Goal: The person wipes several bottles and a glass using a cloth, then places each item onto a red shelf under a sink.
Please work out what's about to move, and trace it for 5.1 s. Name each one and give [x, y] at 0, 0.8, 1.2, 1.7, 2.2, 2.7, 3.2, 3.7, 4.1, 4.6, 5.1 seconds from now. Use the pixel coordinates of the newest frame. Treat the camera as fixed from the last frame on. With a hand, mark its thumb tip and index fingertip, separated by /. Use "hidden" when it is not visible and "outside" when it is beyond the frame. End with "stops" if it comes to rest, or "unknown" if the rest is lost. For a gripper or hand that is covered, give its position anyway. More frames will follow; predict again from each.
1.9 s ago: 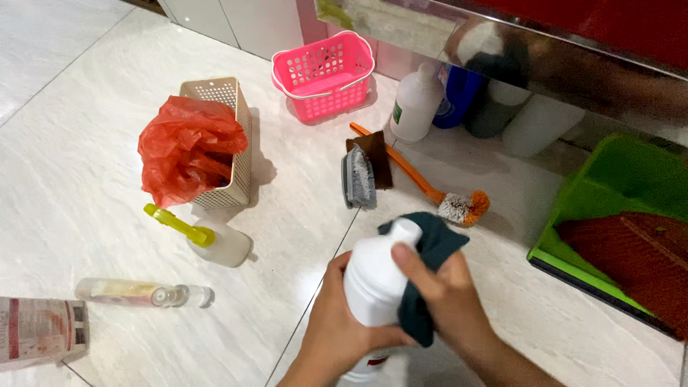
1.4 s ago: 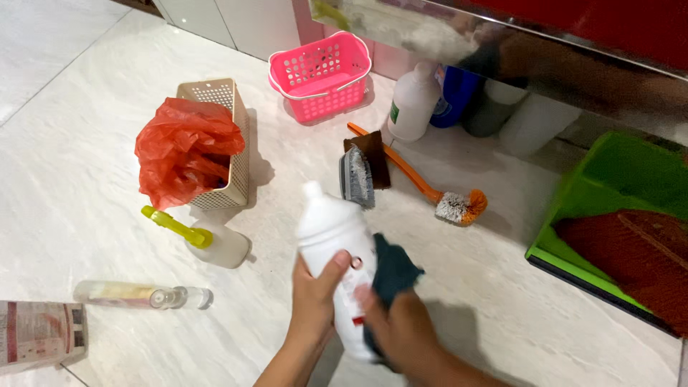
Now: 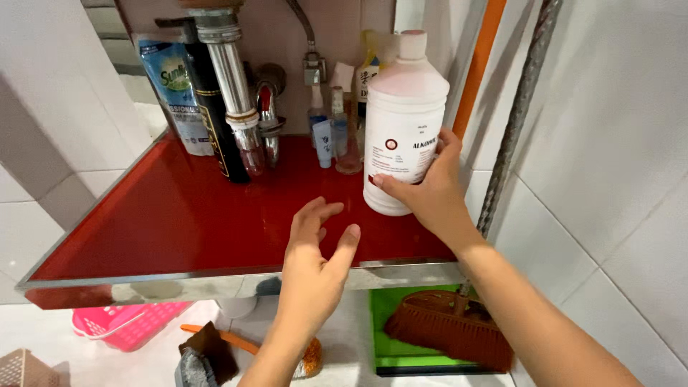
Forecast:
large white alcohol bottle: [402, 134] [366, 190] hidden hidden hidden hidden hidden hidden hidden hidden hidden
left hand: [353, 226]/[337, 204] outside outside outside outside outside outside outside outside outside outside
right hand: [377, 181]/[435, 129] outside outside outside outside outside outside outside outside outside outside

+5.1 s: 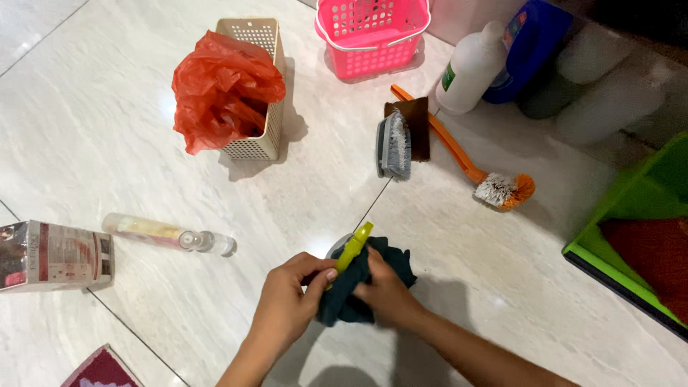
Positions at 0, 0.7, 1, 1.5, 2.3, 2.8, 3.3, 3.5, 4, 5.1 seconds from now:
dark green cloth: [365, 282] [366, 278] [369, 275] [372, 275] [383, 283] [377, 292] [387, 258] [387, 254] [385, 262] [386, 262]
spray bottle with yellow trigger: [348, 256] [348, 259] [353, 256] [356, 257] [347, 259] [342, 258] [340, 261] [342, 261] [342, 249] [331, 247]
left hand: [332, 269]/[335, 265] [337, 273]/[341, 268] [349, 277]/[339, 274] [351, 276]/[352, 259] [328, 254]/[342, 237] [320, 248]/[337, 225] [330, 253]/[331, 226] [335, 256]/[342, 231] [342, 258]/[326, 239] [354, 253]/[338, 254]
right hand: [353, 284]/[346, 255] [355, 276]/[344, 260] [338, 290]/[344, 267] [351, 283]/[356, 254] [397, 284]/[381, 272] [388, 287]/[368, 268] [362, 237]/[362, 243] [361, 261]/[356, 253] [355, 321]/[363, 291] [346, 300]/[360, 252]

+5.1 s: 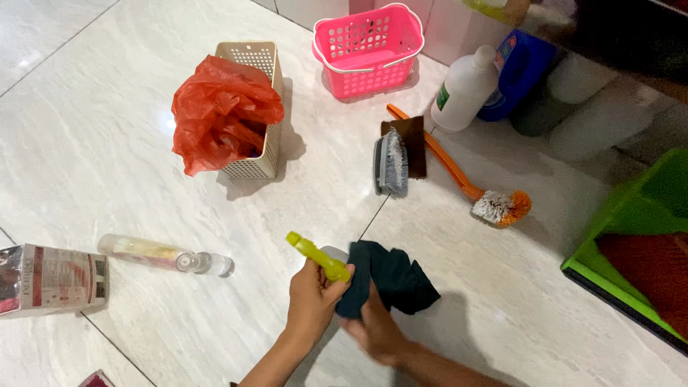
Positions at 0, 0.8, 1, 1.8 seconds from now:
dark green cloth: [385, 279] [394, 333] [389, 335] hidden
spray bottle with yellow trigger: [331, 266] [379, 288] [377, 273] hidden
left hand: [354, 272]/[338, 272] [386, 326]/[379, 296] [387, 316]/[380, 293] unknown
right hand: [346, 319]/[360, 270] [397, 253]/[369, 259] [408, 255]/[383, 267] outside

